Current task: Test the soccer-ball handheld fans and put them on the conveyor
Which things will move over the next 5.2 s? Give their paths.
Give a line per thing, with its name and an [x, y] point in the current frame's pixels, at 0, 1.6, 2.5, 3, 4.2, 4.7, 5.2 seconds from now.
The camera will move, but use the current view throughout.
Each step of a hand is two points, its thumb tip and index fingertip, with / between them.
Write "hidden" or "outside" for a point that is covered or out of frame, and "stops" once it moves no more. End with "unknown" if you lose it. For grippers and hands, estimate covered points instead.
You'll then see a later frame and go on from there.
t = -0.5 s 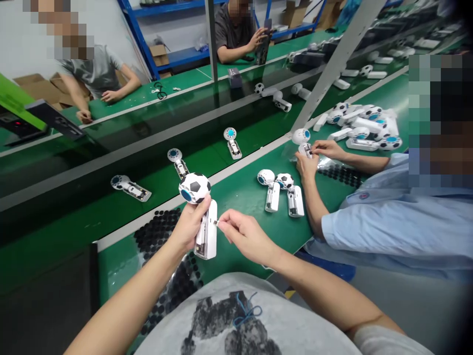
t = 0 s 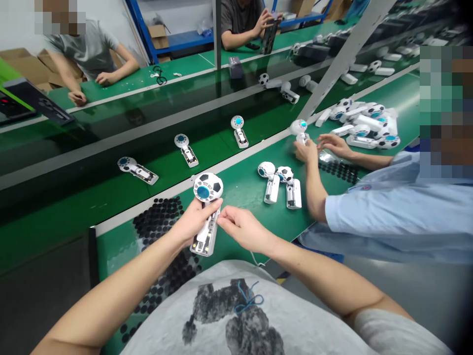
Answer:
soccer-ball handheld fan: [207, 212] [164, 148] stops
soccer-ball handheld fan: [270, 181] [248, 184] [211, 225] [217, 236] [122, 175] stops
soccer-ball handheld fan: [290, 186] [290, 186] [290, 186] [290, 186] [288, 183] [220, 209] [138, 265]
white charging cable: [219, 218] [269, 232] [223, 231] [227, 247] [295, 233] [256, 250] [150, 296]
left hand: [224, 200]/[221, 200] [193, 182]/[194, 179] [197, 181]/[218, 198] [225, 197]/[227, 211] unknown
right hand: [220, 219]/[224, 227] [251, 197]/[252, 195] [227, 230]/[227, 245] [228, 244]/[233, 259] [284, 194]/[299, 187] [226, 225]/[227, 213] [154, 292]/[161, 310]

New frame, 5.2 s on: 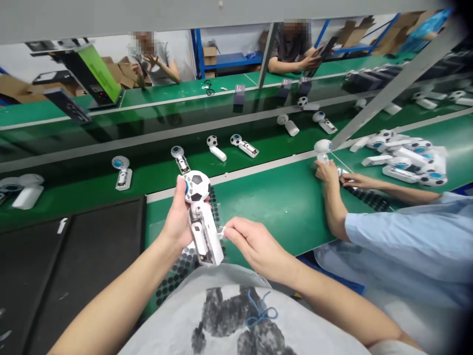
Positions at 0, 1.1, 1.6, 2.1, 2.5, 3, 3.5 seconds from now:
soccer-ball handheld fan: [202, 217] [162, 230] [130, 176] [142, 172] stops
soccer-ball handheld fan: [122, 173] [122, 173] [122, 173] [138, 158] [157, 172] [207, 217] [225, 223]
white charging cable: [222, 231] [165, 244] [201, 226] [227, 212] [215, 210] [227, 222] [224, 229]
left hand: [181, 177]/[207, 197] [161, 209]/[164, 209] [129, 165]/[129, 169] [162, 169]/[157, 167] [180, 172]/[192, 171] [206, 196]/[219, 194] [229, 204]/[222, 209]
right hand: [227, 227]/[226, 243] [170, 237]/[179, 254] unknown

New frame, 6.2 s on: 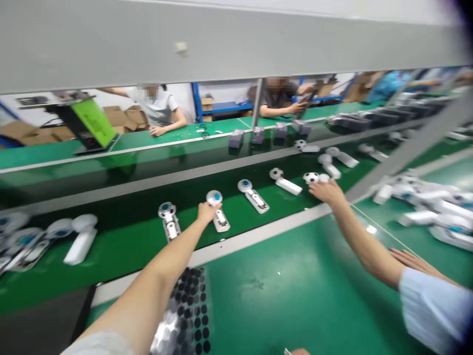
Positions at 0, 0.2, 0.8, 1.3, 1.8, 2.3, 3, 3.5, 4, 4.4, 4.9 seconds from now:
soccer-ball handheld fan: [217, 210] [271, 202] stops
soccer-ball handheld fan: [81, 238] [81, 238] [95, 231] [144, 245] outside outside outside [203, 332] [269, 261] [267, 255] [267, 255]
soccer-ball handheld fan: [44, 244] [44, 244] [44, 244] [44, 244] [44, 244] [44, 244] [44, 244] [44, 244] [44, 244] [44, 244] [141, 213]
white charging cable: hidden hidden hidden [235, 351] outside outside outside outside outside [276, 349] [252, 340]
left hand: [226, 205]/[218, 205] [214, 206]/[202, 201] [108, 221]/[106, 222] [163, 232]/[167, 226] [199, 338]/[204, 338] outside outside [225, 317]/[217, 309] [280, 254]/[275, 251] [244, 233]/[228, 219] [157, 211]/[147, 208]

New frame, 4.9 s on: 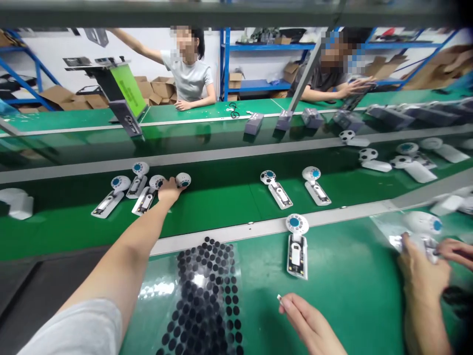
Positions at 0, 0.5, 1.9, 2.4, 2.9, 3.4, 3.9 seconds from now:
soccer-ball handheld fan: [297, 245] [297, 245] [304, 244] [327, 242] stops
soccer-ball handheld fan: [177, 185] [260, 299] [284, 246] [312, 247] stops
soccer-ball handheld fan: [148, 195] [148, 195] [148, 195] [148, 195] [207, 191] outside outside
white charging cable: [297, 321] [278, 306] [331, 348] [355, 336] [314, 277] [294, 350] outside
left hand: [188, 186]/[178, 182] [264, 254]/[256, 269] [292, 239]/[287, 236] [289, 227]/[267, 207] [213, 189]/[208, 187] [287, 305]/[279, 293] outside/[295, 327]

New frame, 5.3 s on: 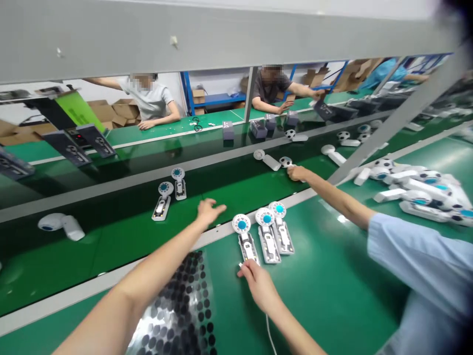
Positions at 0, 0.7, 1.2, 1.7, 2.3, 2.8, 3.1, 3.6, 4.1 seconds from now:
soccer-ball handheld fan: [179, 183] [201, 192] [209, 290] [215, 328] [203, 276] [231, 189] [246, 184] stops
soccer-ball handheld fan: [163, 200] [163, 200] [163, 200] [163, 200] [163, 200] [163, 200] [211, 182] [210, 233] [204, 333]
white charging cable: [241, 266] [247, 276] [227, 296] [230, 323] [243, 314] [246, 294] [247, 284] [249, 268] [225, 314]
left hand: [224, 208]/[216, 203] [208, 190]/[204, 188] [226, 258]/[226, 255] [237, 292]/[234, 265] [207, 248]/[203, 238] [232, 181]/[229, 182] [216, 184]/[205, 180] [217, 210]/[220, 221] [230, 280]/[227, 264]
right hand: [243, 263]/[242, 272] [249, 273]/[246, 283] [231, 300]/[230, 309] [233, 329]/[237, 347] [251, 312]/[259, 327] unknown

